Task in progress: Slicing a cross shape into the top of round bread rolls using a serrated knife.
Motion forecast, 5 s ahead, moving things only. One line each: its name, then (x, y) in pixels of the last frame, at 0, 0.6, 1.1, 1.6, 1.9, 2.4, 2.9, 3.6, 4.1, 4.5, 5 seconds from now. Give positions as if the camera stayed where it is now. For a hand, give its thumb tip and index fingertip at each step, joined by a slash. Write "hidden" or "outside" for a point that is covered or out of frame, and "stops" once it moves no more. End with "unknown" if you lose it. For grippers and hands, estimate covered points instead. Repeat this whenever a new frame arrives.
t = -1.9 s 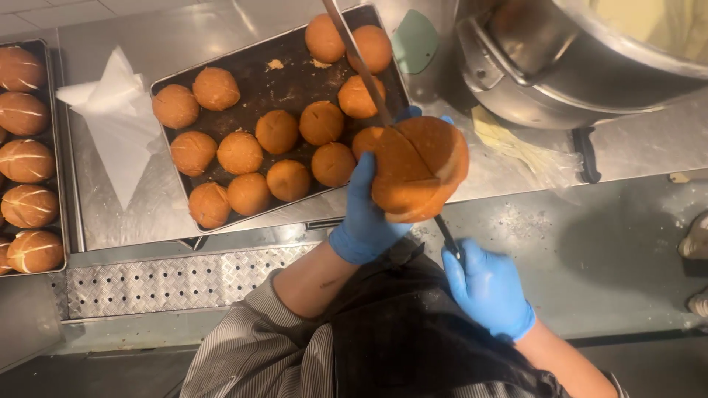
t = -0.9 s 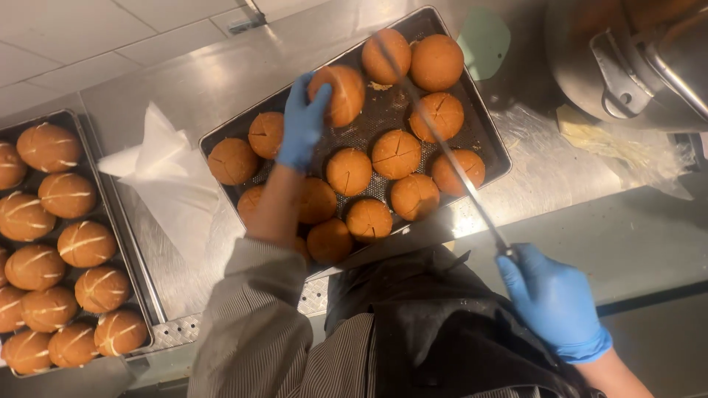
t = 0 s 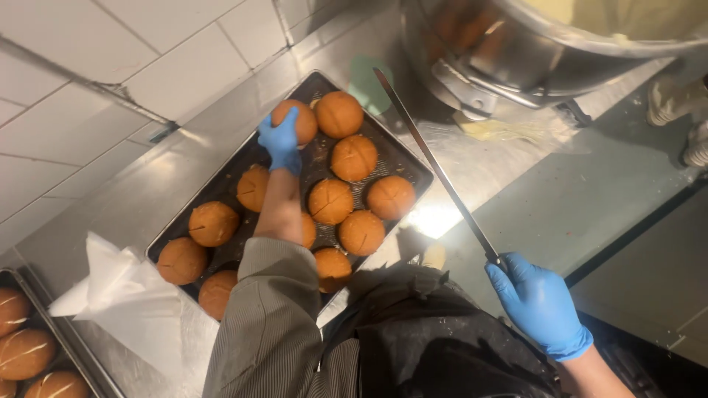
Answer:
long serrated knife: (440, 175) (462, 201) (473, 245) (485, 239) (503, 229) (482, 219) (486, 233) (491, 241) (498, 231) (466, 222) (447, 231)
round bread roll: (294, 122) (331, 225) (530, 310) (525, 293) (553, 295) (562, 296) (561, 296) (542, 304) (554, 297) (550, 295) (571, 330)
left hand: (292, 110)/(278, 113) (274, 245)/(313, 183) (486, 364)/(491, 250) (516, 342)/(498, 251) (535, 332)/(514, 256) (563, 349)/(534, 246) (544, 359)/(513, 273) (512, 335)/(522, 248) (517, 326)/(519, 253) (505, 319)/(524, 252) (558, 394)/(528, 266)
right hand: (489, 270)/(499, 261) (549, 316)/(536, 301) (600, 354)/(595, 338) (594, 350)/(596, 341) (586, 343)/(588, 334) (581, 334)/(587, 327) (614, 348)/(606, 341) (610, 354)/(618, 345) (602, 344)/(610, 337) (584, 337)/(594, 331) (580, 335)/(588, 325)

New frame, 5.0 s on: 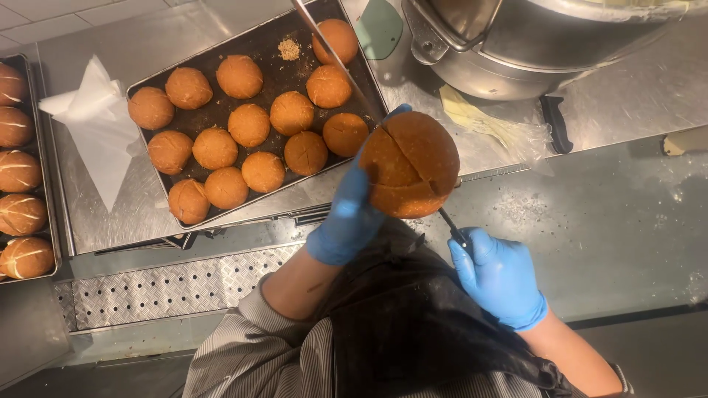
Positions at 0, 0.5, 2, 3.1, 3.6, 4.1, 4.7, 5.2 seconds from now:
long serrated knife: (375, 116) (372, 144) (384, 131) (299, 53) (347, 87) (418, 104) (403, 98) (359, 94)
round bread roll: (409, 165) (396, 175) (383, 151) (266, 25) outside (224, 40) stops
round bread roll: (334, 42) (334, 42) (334, 42) (334, 42) (334, 42) (334, 42) (327, 16) (218, 67)
left hand: (362, 169)/(403, 118) (346, 145)/(409, 132) (344, 150)/(401, 122) (287, 74)/(300, 51) (286, 14)/(292, 1) (316, 30)/(317, 29) (310, 7)/(330, 12) (159, 65)/(220, 18)
right hand: (452, 246)/(462, 239) (468, 255)/(481, 248) (452, 258)/(460, 253) (356, 160)/(366, 156) (379, 163)/(390, 160) (417, 183)/(429, 185) (406, 191)/(417, 190) (413, 213)/(412, 203)

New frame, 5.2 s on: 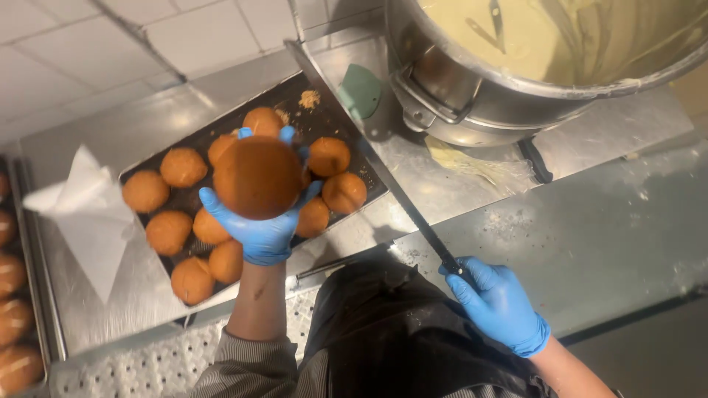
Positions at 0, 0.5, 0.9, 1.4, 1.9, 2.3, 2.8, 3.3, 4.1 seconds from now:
long serrated knife: (382, 171) (362, 191) (386, 191) (383, 205) (379, 184) (391, 200) (389, 194) (381, 197) (370, 201)
round bread roll: (259, 177) (382, 243) (401, 235) (407, 238) (432, 243) (425, 237) (397, 230) (401, 239) (395, 240)
left hand: (207, 187)/(255, 132) (336, 271)/(370, 181) (366, 253)/(396, 192) (362, 252)/(413, 193) (393, 276)/(415, 194) (411, 256)/(384, 219) (349, 232)/(388, 189) (366, 254)/(392, 184) (351, 253)/(397, 200)
right hand: (452, 279)/(448, 268) (464, 302)/(465, 290) (473, 305)/(475, 295) (477, 311)/(482, 303) (472, 296)/(479, 289) (484, 306)/(486, 301) (488, 304)/(495, 297) (484, 306)/(492, 299) (475, 304)/(480, 296)

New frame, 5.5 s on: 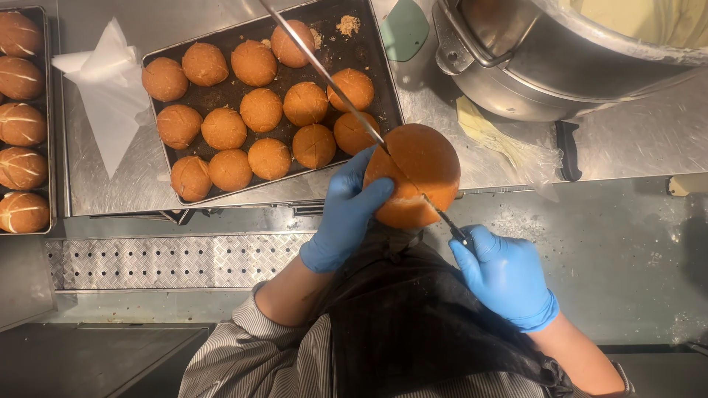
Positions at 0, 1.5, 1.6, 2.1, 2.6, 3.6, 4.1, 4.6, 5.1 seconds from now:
long serrated knife: (365, 124) (397, 128) (388, 127) (406, 123) (380, 106) (289, 6) (428, 42) (446, 87) (456, 117)
round bread roll: (413, 176) (397, 153) (392, 150) (427, 176) (407, 153) (333, 75) (363, 23) (350, 17) (350, 17)
left hand: (388, 186)/(398, 148) (348, 148)/(403, 106) (340, 145)/(398, 99) (354, 160)/(422, 109) (350, 137)/(406, 104) (291, 64)/(307, 44) outside/(359, 0) (349, 25)/(347, 4) (367, 141)/(369, 123)
right hand: (453, 247)/(467, 243) (452, 257)/(459, 252) (452, 265)/(459, 258) (450, 256)/(457, 251) (437, 242)/(444, 237) (363, 157)/(373, 159) (441, 156)/(450, 157) (453, 154)/(462, 158) (555, 163)/(556, 149)

